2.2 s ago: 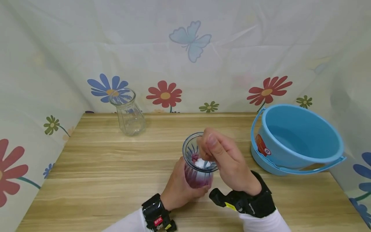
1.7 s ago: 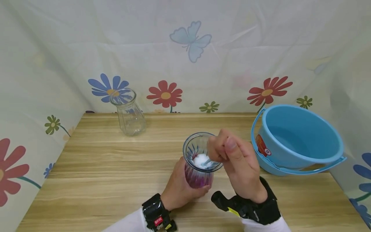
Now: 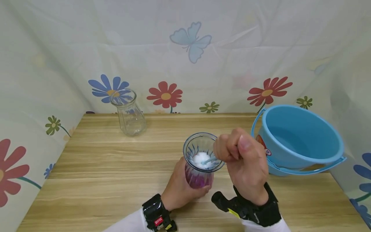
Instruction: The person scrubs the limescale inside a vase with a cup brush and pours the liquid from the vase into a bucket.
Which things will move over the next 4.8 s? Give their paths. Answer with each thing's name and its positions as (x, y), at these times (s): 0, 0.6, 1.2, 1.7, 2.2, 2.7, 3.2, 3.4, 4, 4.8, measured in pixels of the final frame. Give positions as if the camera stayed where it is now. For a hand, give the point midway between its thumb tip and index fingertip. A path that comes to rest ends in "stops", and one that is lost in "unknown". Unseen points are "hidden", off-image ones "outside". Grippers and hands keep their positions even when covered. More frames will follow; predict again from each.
right hand: (237, 147) (216, 140) (208, 143) (221, 139) (236, 144) (218, 142) (209, 146) stops

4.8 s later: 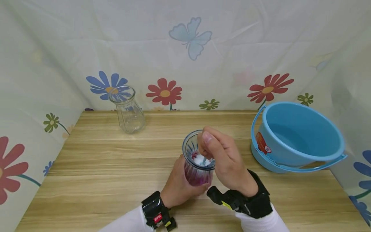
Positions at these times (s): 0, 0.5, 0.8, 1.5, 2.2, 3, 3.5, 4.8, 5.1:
right hand: (209, 143) (216, 142) (221, 142) (219, 143) (207, 145) (231, 140) (232, 141) (218, 139) (219, 139)

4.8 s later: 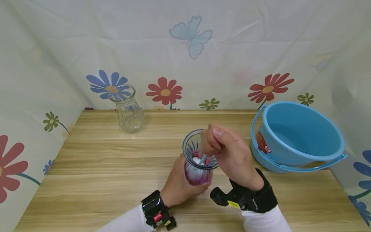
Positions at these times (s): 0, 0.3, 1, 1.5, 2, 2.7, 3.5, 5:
right hand: (218, 139) (219, 138) (217, 141) (224, 136) (243, 135) (232, 135) (222, 134) (246, 136)

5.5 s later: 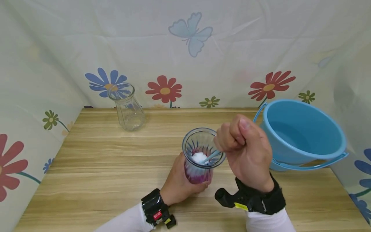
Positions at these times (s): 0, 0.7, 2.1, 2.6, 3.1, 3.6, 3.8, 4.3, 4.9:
right hand: (243, 131) (240, 130) (212, 138) (224, 139) (223, 143) (216, 142) (211, 141) (206, 144) (224, 139)

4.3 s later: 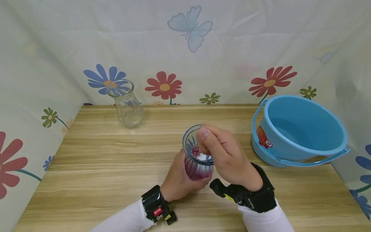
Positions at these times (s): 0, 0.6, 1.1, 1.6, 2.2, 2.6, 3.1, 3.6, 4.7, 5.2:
right hand: (205, 141) (224, 136) (234, 140) (223, 135) (209, 134) (207, 135) (218, 134) (236, 134) (204, 138) (201, 140)

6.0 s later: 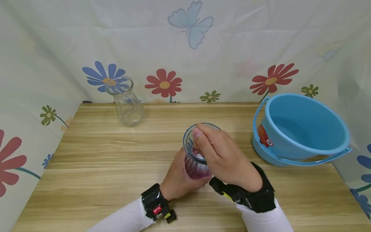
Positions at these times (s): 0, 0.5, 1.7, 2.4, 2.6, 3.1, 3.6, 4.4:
right hand: (199, 139) (206, 139) (220, 136) (206, 140) (211, 139) (240, 135) (236, 135) (226, 136)

